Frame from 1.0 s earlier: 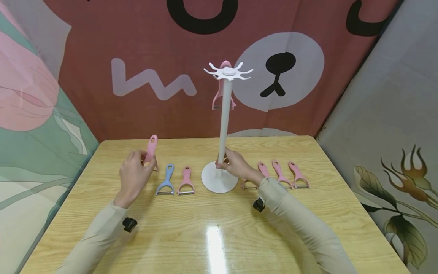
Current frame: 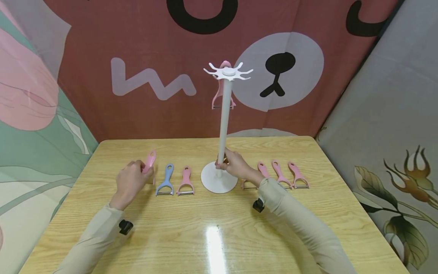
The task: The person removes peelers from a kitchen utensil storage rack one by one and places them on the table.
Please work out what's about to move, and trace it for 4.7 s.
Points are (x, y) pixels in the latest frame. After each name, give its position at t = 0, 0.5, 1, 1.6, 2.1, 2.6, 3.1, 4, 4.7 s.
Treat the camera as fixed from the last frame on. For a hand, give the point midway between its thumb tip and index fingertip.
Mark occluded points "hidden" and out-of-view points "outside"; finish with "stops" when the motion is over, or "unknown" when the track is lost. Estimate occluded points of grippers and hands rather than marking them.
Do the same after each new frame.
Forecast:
pink peeler: (149, 166) (148, 170) (148, 174) (148, 177) (148, 178) (149, 178) (149, 179) (149, 187) (149, 187)
left hand: (149, 169) (148, 174) (150, 177) (147, 181) (148, 182) (149, 183) (149, 178) (154, 168) (155, 167)

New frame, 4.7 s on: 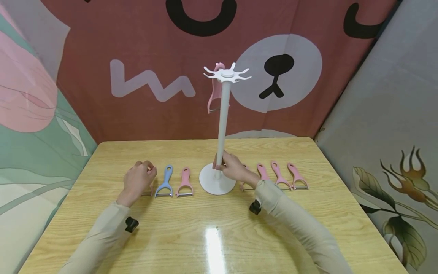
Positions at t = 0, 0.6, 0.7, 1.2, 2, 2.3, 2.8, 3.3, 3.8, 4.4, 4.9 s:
left hand: (154, 169) (156, 168) (156, 167) (158, 166) (161, 163) (161, 163) (165, 161) (171, 156) (179, 151) (183, 143) (187, 138)

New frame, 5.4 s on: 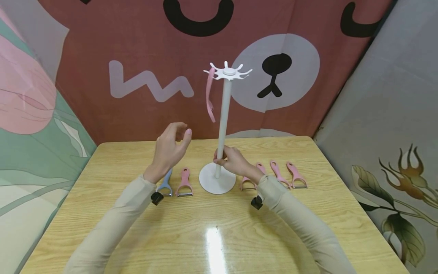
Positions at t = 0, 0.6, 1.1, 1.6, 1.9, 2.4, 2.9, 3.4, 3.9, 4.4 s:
pink peeler: (208, 94) (208, 94) (208, 94) (208, 94) (209, 94) (208, 94) (208, 93) (205, 90) (202, 91) (198, 92)
left hand: (190, 129) (195, 115) (200, 106) (203, 100) (208, 96) (210, 97) (210, 97) (207, 93) (203, 94) (200, 95)

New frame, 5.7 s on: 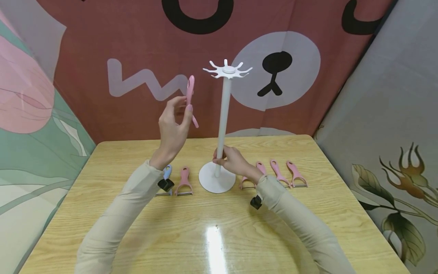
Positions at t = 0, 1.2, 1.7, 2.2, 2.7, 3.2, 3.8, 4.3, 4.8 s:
pink peeler: (190, 100) (169, 113) (159, 119) (148, 124) (136, 130) (129, 138) (125, 147) (122, 156) (123, 163)
left hand: (190, 103) (169, 115) (159, 121) (149, 125) (137, 131) (129, 139) (127, 147) (123, 154) (125, 161)

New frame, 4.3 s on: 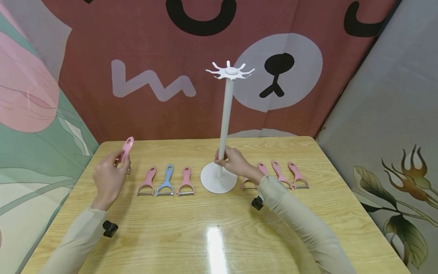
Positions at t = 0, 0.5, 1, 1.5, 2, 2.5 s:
pink peeler: (125, 155) (126, 162) (127, 173) (130, 178) stops
left hand: (126, 153) (127, 161) (129, 171) (133, 176) (133, 180) (133, 180)

